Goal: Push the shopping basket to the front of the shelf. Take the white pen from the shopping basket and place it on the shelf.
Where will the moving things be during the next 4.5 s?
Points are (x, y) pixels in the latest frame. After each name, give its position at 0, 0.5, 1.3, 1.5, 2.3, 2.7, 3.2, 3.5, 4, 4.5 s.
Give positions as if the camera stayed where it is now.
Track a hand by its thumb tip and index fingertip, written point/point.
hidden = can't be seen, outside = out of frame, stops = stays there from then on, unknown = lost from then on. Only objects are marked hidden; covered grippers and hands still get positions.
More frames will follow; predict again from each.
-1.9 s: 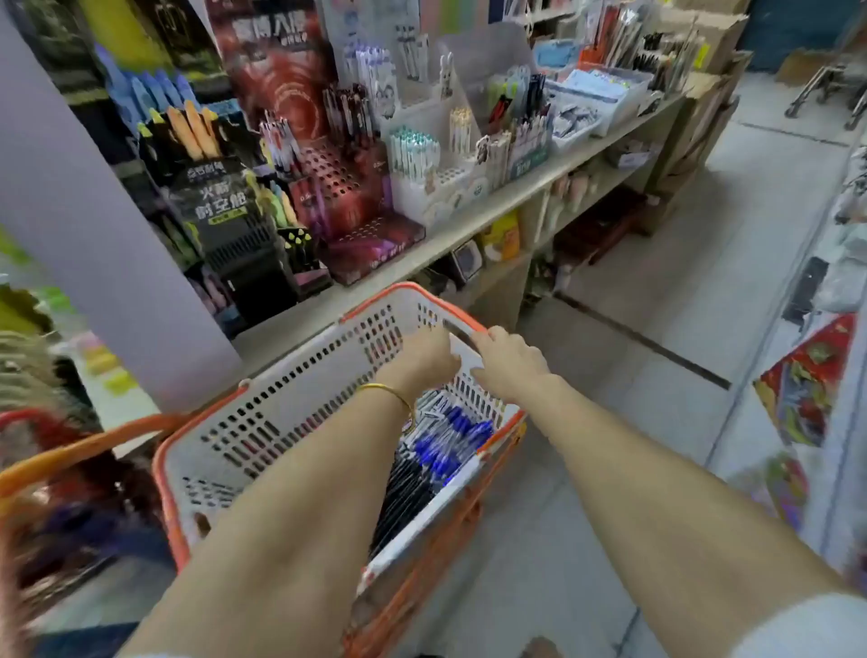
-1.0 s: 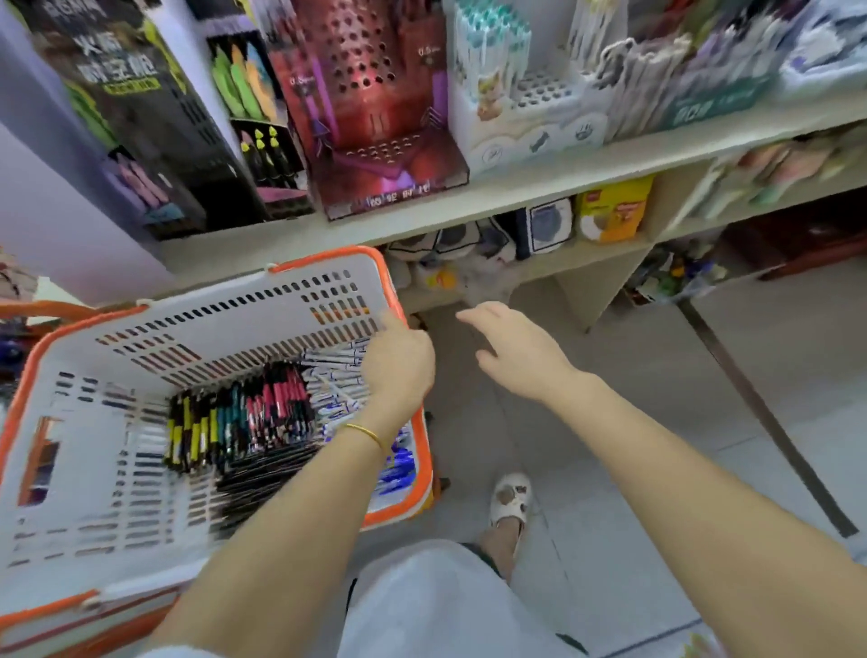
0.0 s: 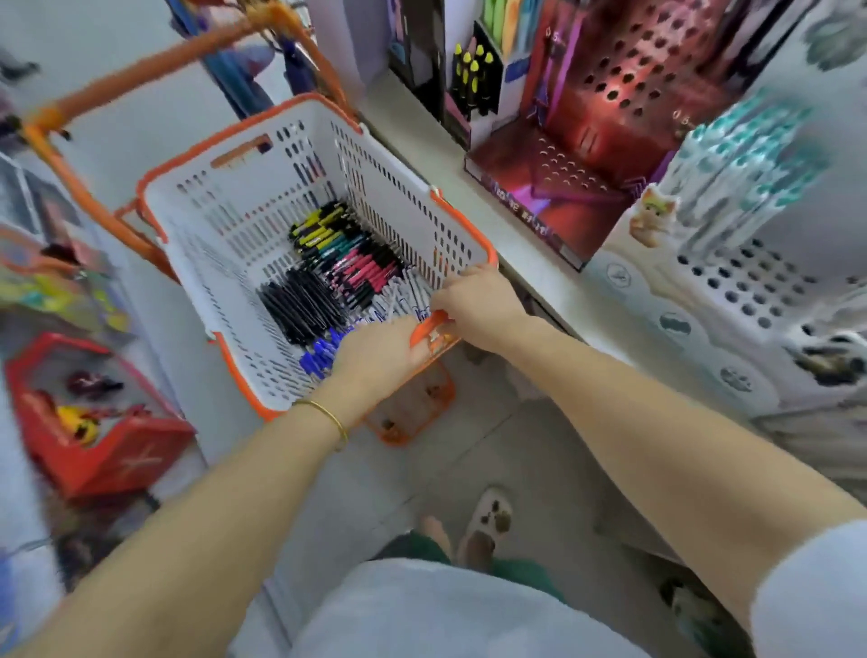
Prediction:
white and orange shopping basket cart: (312, 258) (373, 329) (496, 457) (510, 476) (557, 552) (613, 600) (640, 651) (652, 647) (625, 638) (625, 638)
bunch of white pens with blue markings: (397, 301) (397, 301) (397, 301) (397, 301) (397, 301) (397, 301) (397, 301) (397, 301) (574, 542) (569, 529)
left hand: (427, 335)/(406, 343) (492, 423)/(474, 444) (673, 588)/(651, 614) (716, 624)/(670, 635) (837, 648)/(790, 639) outside outside outside (696, 654)/(657, 652) (694, 598)/(639, 634)
right hand: (438, 326)/(445, 316) (504, 411)/(511, 399) (676, 572)/(668, 546) (704, 606)/(695, 578) (829, 571)/(782, 514) outside/(859, 589) outside/(842, 554) outside/(834, 620) (831, 641)/(778, 606) (833, 649)/(784, 609)

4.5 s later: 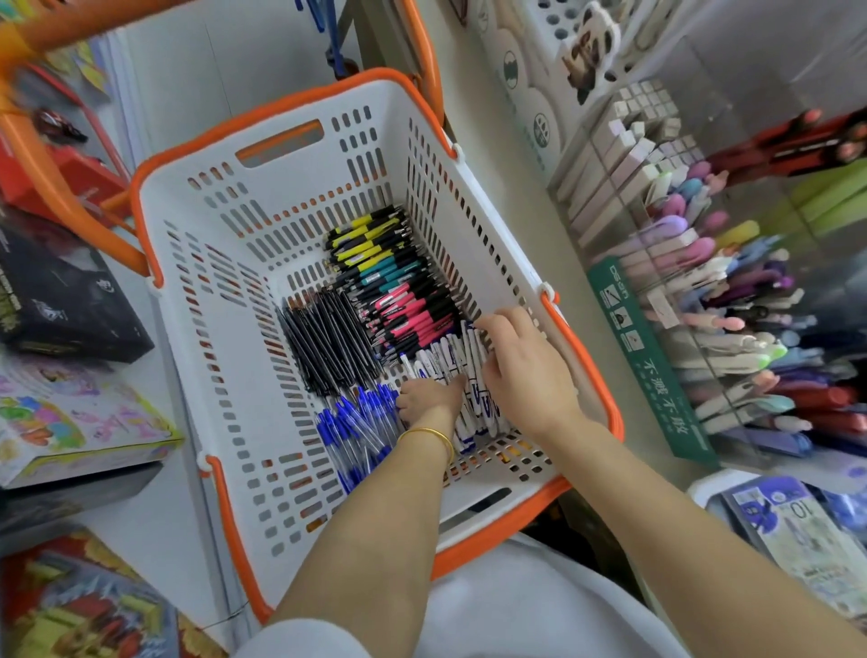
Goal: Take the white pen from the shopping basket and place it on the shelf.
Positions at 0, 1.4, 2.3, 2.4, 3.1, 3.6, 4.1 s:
bunch of white pens with blue markings: (442, 373) (484, 444) (665, 301) (687, 294) (625, 370) (603, 419) (568, 357)
white pen with blue markings: hidden hidden hidden hidden (559, 288) (636, 219) (529, 249)
left hand: (463, 370)/(412, 392) (458, 359)/(457, 354) (607, 288)/(580, 233) (622, 290)/(616, 248) (589, 278)/(582, 239) (507, 267)/(526, 273) (507, 246)/(537, 233)
right hand: (502, 357)/(480, 324) (486, 329)/(476, 314) (561, 254)/(559, 222) (577, 249)/(572, 224) (554, 209)/(563, 215) (705, 202)/(741, 193) (592, 276)/(603, 288)

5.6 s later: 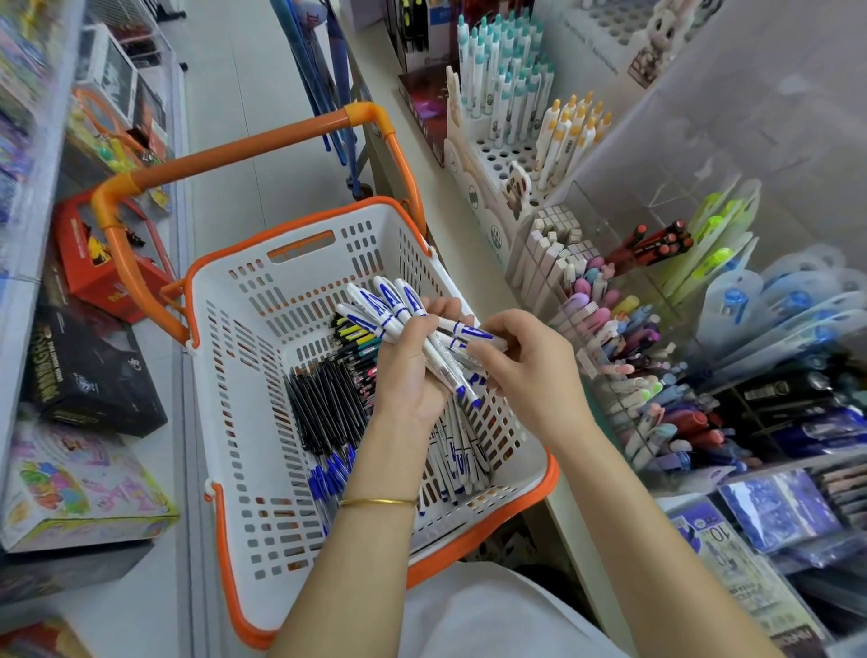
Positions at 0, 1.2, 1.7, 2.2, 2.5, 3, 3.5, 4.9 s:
bunch of white pens with blue markings: (417, 339) (447, 355) (411, 341) (387, 345) (396, 351) (466, 365) (480, 308) (489, 379)
white pen with blue markings: hidden hidden hidden (445, 356) (491, 334) hidden hidden hidden
left hand: (445, 318)/(437, 299) (479, 341)/(489, 331) (427, 312)/(434, 306) (407, 319)/(402, 302) (417, 325)/(418, 320) (495, 349)/(507, 338) (508, 323)/(485, 286) (517, 398)/(517, 378)
right hand: (469, 339)/(475, 337) (472, 309)/(470, 311) (465, 340)/(466, 360) (485, 373)/(483, 367) (547, 290)/(535, 292) (471, 291)/(482, 286) (483, 308)/(452, 304) (484, 277)/(485, 297)

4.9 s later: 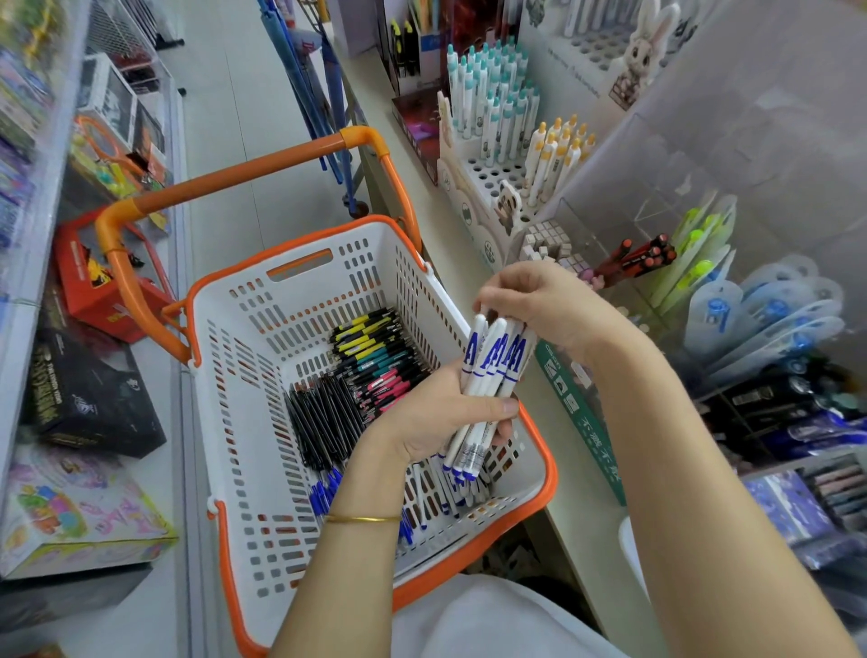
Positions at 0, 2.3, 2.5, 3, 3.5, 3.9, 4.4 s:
bunch of white pens with blue markings: (485, 391) (616, 285) (661, 260) (830, 271) (814, 265) (830, 267) (858, 271)
left hand: (513, 409)/(513, 390) (645, 319)/(655, 335) (702, 285)/(710, 315) outside (853, 285)/outside outside outside
right hand: (478, 292)/(479, 311) (624, 318)/(584, 308) (727, 339)/(693, 337) outside outside outside outside

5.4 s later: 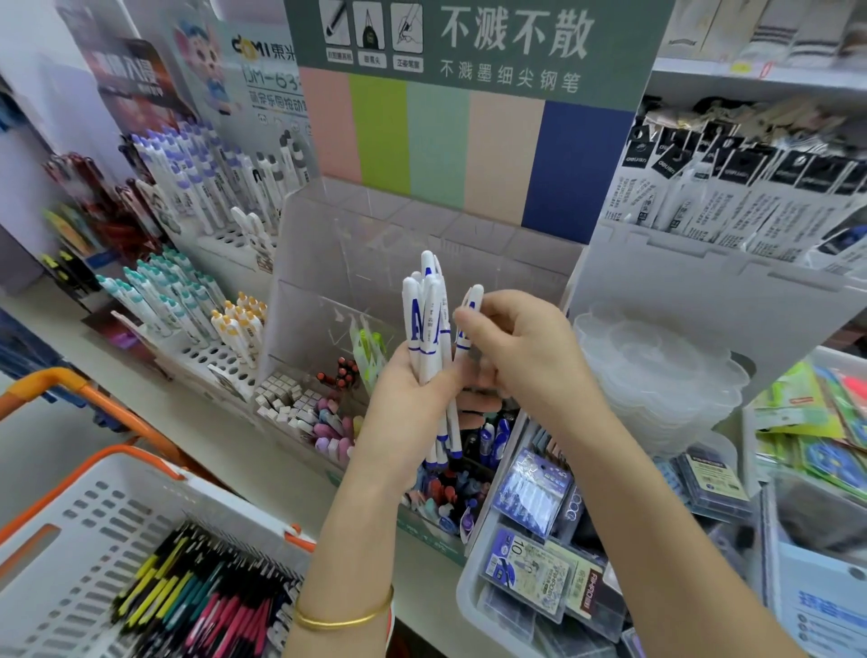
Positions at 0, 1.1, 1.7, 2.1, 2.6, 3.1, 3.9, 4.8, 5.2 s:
white pen with blue markings: hidden (459, 361) (497, 340) hidden hidden hidden hidden hidden hidden
white pen with blue markings: hidden hidden hidden (449, 346) (548, 280) hidden hidden hidden hidden
white pen with blue markings: hidden hidden hidden hidden hidden (446, 345) (507, 347) hidden hidden
white pen with blue markings: hidden hidden hidden hidden hidden hidden (449, 380) (532, 313) (504, 343)
left hand: (472, 350)/(466, 334) (473, 363)/(480, 358) (451, 356)/(449, 350) (467, 362)/(481, 355) (447, 361)/(455, 355) (458, 362)/(471, 345) (457, 352)/(468, 349) (459, 359)/(466, 355) (461, 354)/(485, 361)
right hand: (462, 302)/(463, 328) (469, 294)/(460, 301) (485, 315)/(505, 321) (480, 290)/(469, 297) (546, 239)/(567, 239) (508, 290)/(518, 292) (509, 314)/(504, 294) (532, 268)/(546, 257) (528, 283)/(526, 274)

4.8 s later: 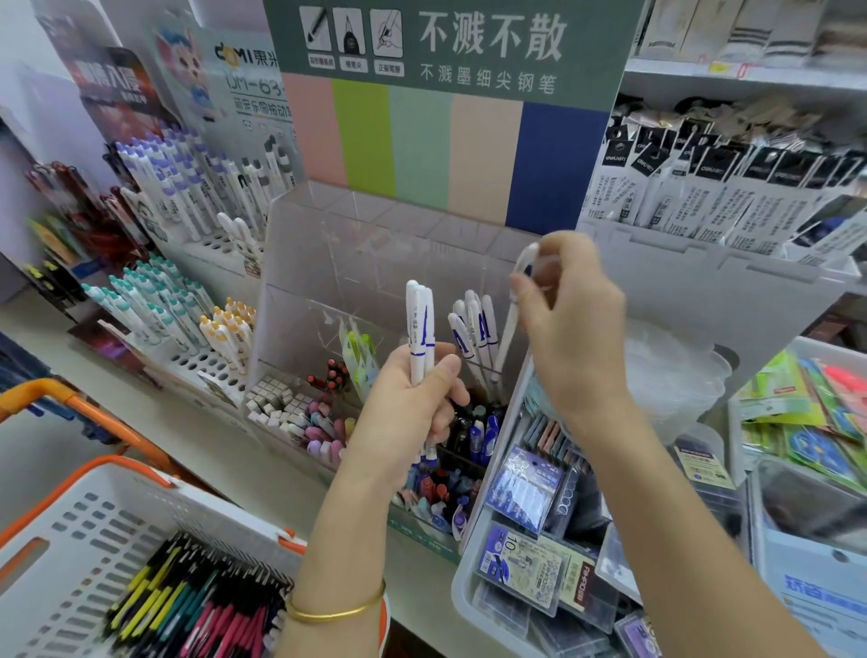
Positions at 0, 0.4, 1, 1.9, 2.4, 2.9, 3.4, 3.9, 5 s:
white pen with blue markings: (515, 309) (489, 341) hidden hidden hidden hidden hidden hidden hidden
white pen with blue markings: hidden (441, 368) (515, 301) hidden hidden hidden hidden hidden hidden
white pen with blue markings: hidden hidden hidden (493, 300) (497, 346) hidden hidden hidden hidden
white pen with blue markings: hidden hidden hidden (431, 361) (437, 353) (479, 338) (498, 345) hidden hidden
left hand: (447, 357)/(454, 353) (448, 353)/(472, 359) (450, 361)/(445, 366) (454, 347)/(475, 344) (431, 346)/(454, 355) (476, 352)/(488, 350) (449, 365)/(462, 345) (406, 380)/(416, 361) (313, 611)/outside
right hand: (515, 266)/(528, 255) (512, 281)/(510, 272) (511, 266)/(520, 251) (518, 257)/(519, 260) (491, 333)/(517, 335) (481, 302)/(480, 291) (500, 307)/(515, 307) (471, 337)/(448, 316) (281, 563)/(254, 561)

